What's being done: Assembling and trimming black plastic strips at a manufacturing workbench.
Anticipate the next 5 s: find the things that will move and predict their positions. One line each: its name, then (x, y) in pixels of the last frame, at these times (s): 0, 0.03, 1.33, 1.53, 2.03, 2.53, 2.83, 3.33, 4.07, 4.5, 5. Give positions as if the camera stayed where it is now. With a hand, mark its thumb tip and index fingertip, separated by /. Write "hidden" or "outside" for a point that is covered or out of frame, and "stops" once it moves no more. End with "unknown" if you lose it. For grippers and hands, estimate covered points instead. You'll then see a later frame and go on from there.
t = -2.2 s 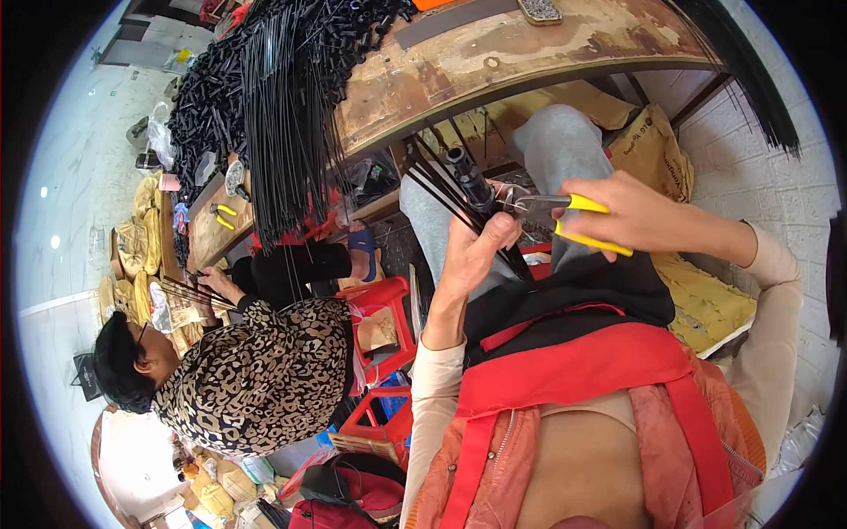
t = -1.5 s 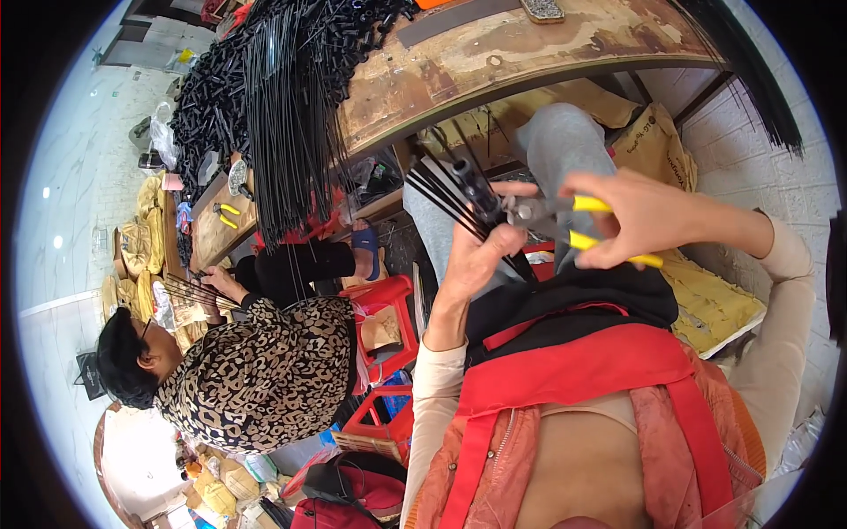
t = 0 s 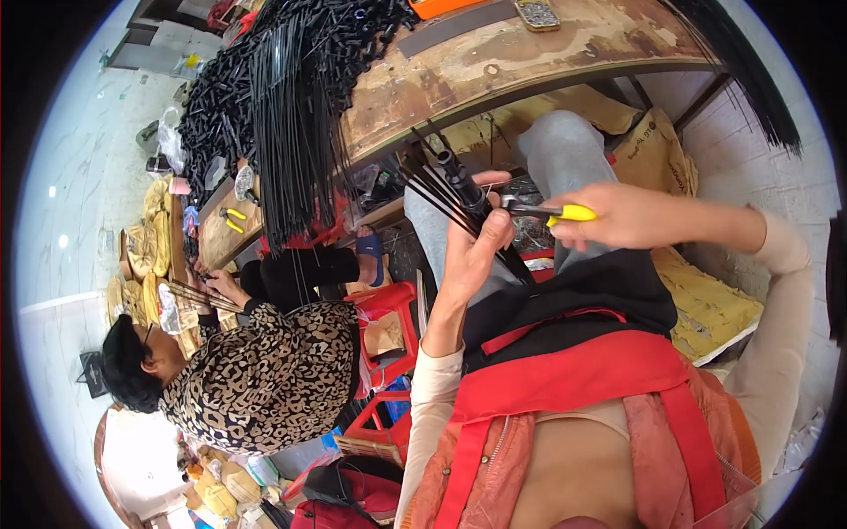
yellow-handled end-cutting pliers: (551, 212) (552, 214) (552, 184) (552, 183) (561, 207) (550, 202) (561, 204) (579, 201) (543, 236) (540, 265) (539, 237)
black umbrella rib assembly: (474, 212) (471, 212) (478, 216) (476, 215) (480, 222) (480, 218) (483, 212) (502, 218) (480, 223) (459, 254) (456, 228)
left hand: (503, 210)/(499, 199) (497, 208)/(495, 199) (507, 219)/(504, 217) (509, 215)/(506, 216) (513, 231)/(508, 224) (507, 229)/(502, 188) (520, 218)/(509, 182) (521, 234)/(523, 177) (430, 207)/(507, 200) (408, 242)/(490, 247) (411, 221)/(478, 220)
right hand: (560, 231)/(561, 222) (562, 232)/(550, 214) (587, 188)/(532, 158) (586, 180)/(531, 151) (589, 228)/(543, 185) (594, 229)/(570, 180) (594, 235)/(577, 195) (612, 234)/(595, 192) (539, 260)/(552, 263) (553, 277)/(552, 291) (544, 245)/(583, 281)

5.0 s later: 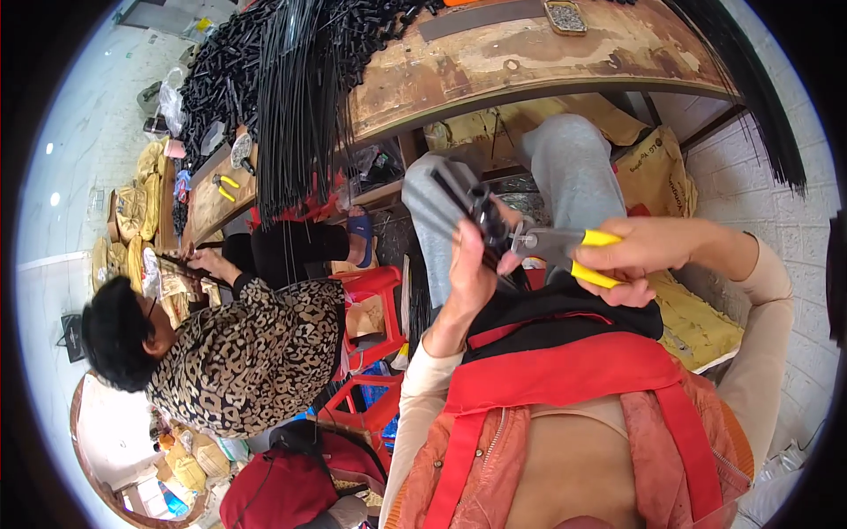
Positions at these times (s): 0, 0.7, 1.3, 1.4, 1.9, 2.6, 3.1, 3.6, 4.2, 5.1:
yellow-handled end-cutting pliers: (566, 251) (544, 20) outside outside (555, 136) (558, 161) (564, 185) (570, 212) (558, 225) (546, 146)
black umbrella rib assembly: (490, 231) (499, 135) (485, 188) (482, 198) (478, 186) (489, 204) (494, 204) (485, 203) (488, 211) (489, 166)
left hand: (450, 220)/(508, 226) (481, 114)/(515, 128) unknown
right hand: (572, 260)/(598, 295) (571, 16)/(563, 12) outside/(549, 5) (546, 1)/(546, 7) (518, 167)/(515, 166) (518, 196)/(513, 197) (522, 203)/(519, 197) (569, 222)/(576, 222) (562, 231)/(588, 247) (561, 167)/(560, 145)

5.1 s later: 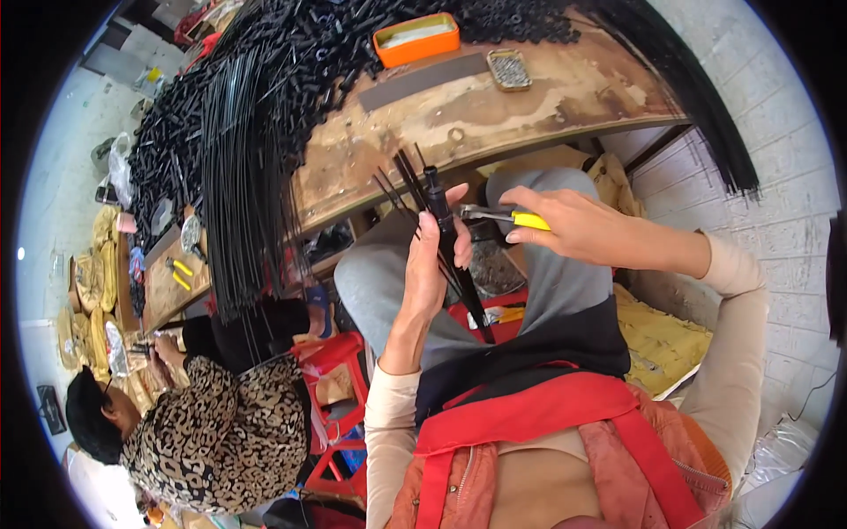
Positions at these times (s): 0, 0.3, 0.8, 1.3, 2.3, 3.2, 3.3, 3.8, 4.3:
yellow-handled end-cutting pliers: (507, 216) (535, 236) (506, 259) (604, 97) (556, 92) stops
black umbrella rib assembly: (447, 245) (432, 257) (442, 269) (358, 301) (522, 286) (493, 310) (494, 307) (506, 279) (491, 234)
left hand: (420, 214)/(464, 196) (394, 231)/(462, 215) (403, 245)/(474, 244) (277, 309)/(294, 246) (485, 273)/(502, 265) (486, 286)/(471, 285) (488, 292)/(473, 287) (493, 261)/(490, 246) (476, 216)/(468, 212)
right hand: (525, 237)/(521, 210) (546, 254)/(542, 241) (521, 270)/(513, 248) (593, 121)/(601, 101) (532, 305)/(535, 269) (500, 293)/(509, 268) (505, 295)/(513, 268) (521, 231)/(513, 215) (538, 42)/(543, 31)

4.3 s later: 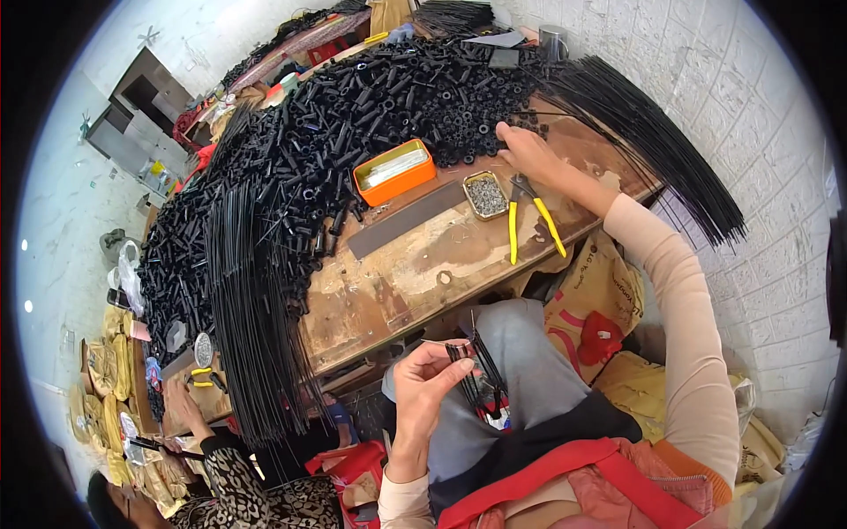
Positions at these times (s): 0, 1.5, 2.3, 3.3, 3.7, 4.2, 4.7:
black umbrella rib assembly: (482, 377) (516, 447) (524, 452) (472, 434) (451, 444) (464, 440) (468, 463)
round black plastic notch cap: hidden (531, 401) (546, 401) (425, 408) (389, 418) (415, 415) (418, 430)
left hand: (466, 362)/(458, 361) (529, 423)/(529, 396) (538, 422)/(537, 407) (447, 423)/(408, 399) (421, 424)/(388, 408) (427, 423)/(423, 392) (435, 433)/(443, 417)
right hand: (505, 151)/(507, 138) (545, 400)/(538, 389) (554, 417)/(563, 408) (474, 425)/(464, 415) (447, 430)/(446, 423) (465, 420)/(473, 413) (509, 223)/(534, 203)

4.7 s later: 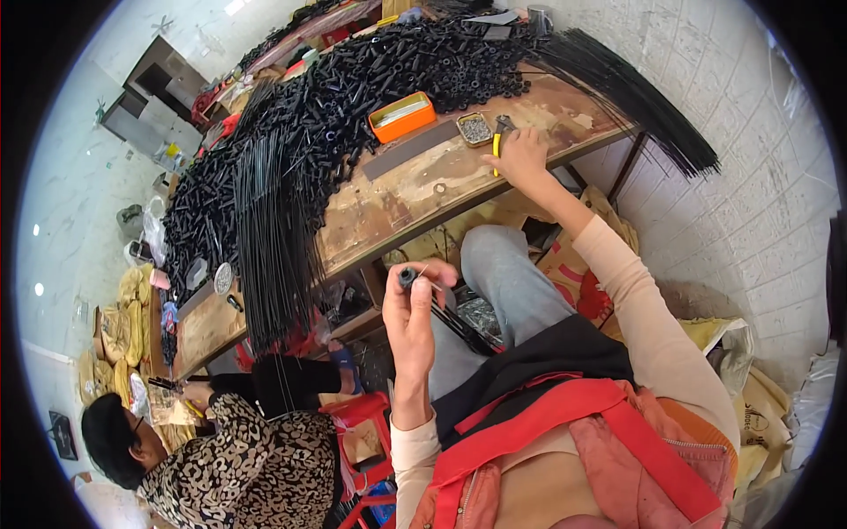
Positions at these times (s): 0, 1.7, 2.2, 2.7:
yellow-handled end-cutting pliers: (503, 140) (510, 312) (512, 315) (532, 341)
black umbrella rib assembly: (453, 317) (470, 335) (470, 329) (480, 342)
round black plastic notch cap: (408, 278) (457, 328) (450, 320) (464, 332)
left hand: (422, 277)/(431, 270) (481, 335)/(471, 294) (475, 327)/(474, 292) (477, 341)/(484, 300)
right hand: (495, 154)/(517, 138) (542, 327)/(516, 309) (545, 336)/(529, 322) (560, 361)/(541, 346)

